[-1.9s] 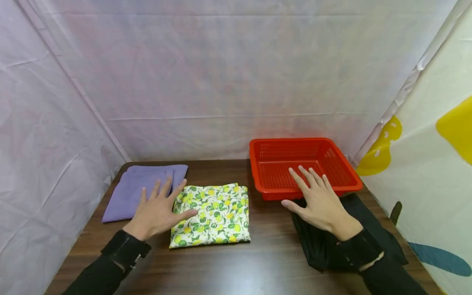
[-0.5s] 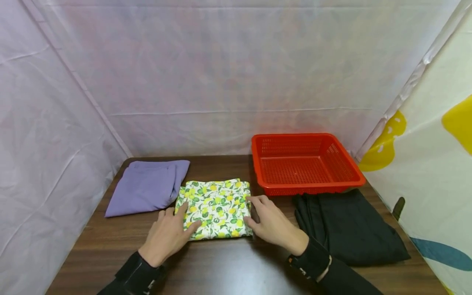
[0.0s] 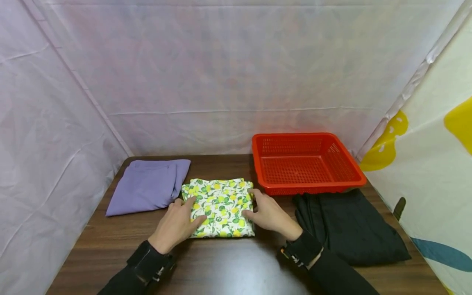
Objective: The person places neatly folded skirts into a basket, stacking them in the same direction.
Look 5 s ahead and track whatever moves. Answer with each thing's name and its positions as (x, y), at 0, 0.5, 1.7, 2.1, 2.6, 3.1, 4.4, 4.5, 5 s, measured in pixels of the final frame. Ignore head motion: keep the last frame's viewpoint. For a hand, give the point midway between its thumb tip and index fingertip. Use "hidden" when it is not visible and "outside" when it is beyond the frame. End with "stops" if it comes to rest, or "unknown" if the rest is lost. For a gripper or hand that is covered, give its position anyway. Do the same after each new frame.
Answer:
folded lemon-print skirt: (218, 208) (221, 208) (226, 210) (226, 209) (223, 204) (223, 196) (246, 168) (250, 166) (267, 160)
left hand: (199, 206) (206, 205) (213, 207) (213, 206) (209, 200) (207, 190) (224, 160) (227, 158) (244, 151)
right hand: (243, 201) (244, 202) (245, 198) (245, 196) (242, 190) (243, 181) (267, 155) (271, 153) (288, 147)

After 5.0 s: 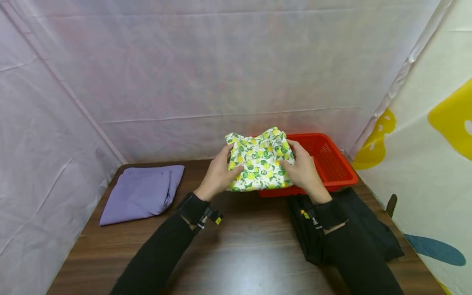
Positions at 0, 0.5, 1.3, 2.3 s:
folded lemon-print skirt: (260, 162) (272, 159) (285, 159) (289, 169)
left hand: (237, 154) (250, 151) (267, 154) (272, 160)
right hand: (279, 148) (290, 144) (302, 146) (307, 154)

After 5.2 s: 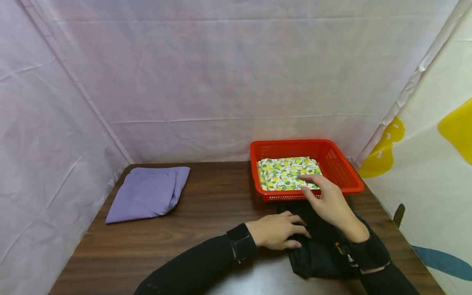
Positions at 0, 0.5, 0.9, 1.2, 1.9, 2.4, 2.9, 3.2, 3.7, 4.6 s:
folded black pleated skirt: (330, 238) (307, 240) (289, 240) (274, 241) (253, 240) stops
left hand: (302, 240) (279, 240) (260, 240) (247, 239) (227, 233) (228, 231) (224, 228) (217, 216) (210, 216) (220, 219)
right hand: (297, 182) (290, 195) (280, 215) (274, 228) (259, 235) (257, 234) (258, 229) (264, 219) (277, 216) (267, 217)

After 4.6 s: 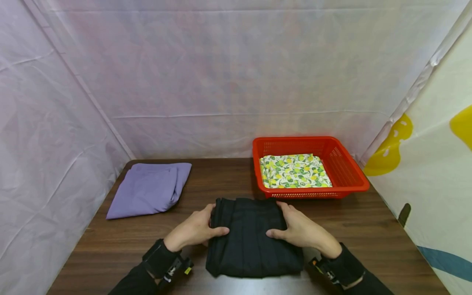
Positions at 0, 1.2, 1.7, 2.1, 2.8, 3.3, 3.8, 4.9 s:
folded black pleated skirt: (252, 238) (248, 240) (240, 234) (232, 223) (237, 198) (249, 183) (263, 171) (293, 159)
left hand: (221, 216) (227, 218) (219, 213) (212, 203) (215, 181) (224, 167) (236, 155) (268, 145)
right hand: (269, 216) (254, 224) (246, 220) (241, 209) (248, 185) (261, 169) (275, 159) (302, 148)

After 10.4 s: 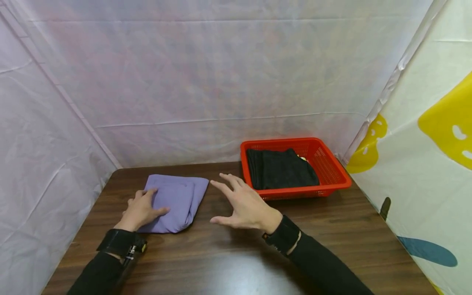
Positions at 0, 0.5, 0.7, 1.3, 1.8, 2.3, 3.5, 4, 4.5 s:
folded lavender skirt: (170, 203) (182, 207) (187, 209) (198, 211) (203, 212) (203, 213) (202, 211) (201, 202) (210, 187)
left hand: (161, 197) (173, 201) (177, 203) (189, 207) (192, 207) (191, 205) (191, 199) (190, 190) (196, 174)
right hand: (210, 200) (205, 202) (207, 202) (214, 201) (218, 206) (220, 204) (222, 197) (222, 188) (231, 172)

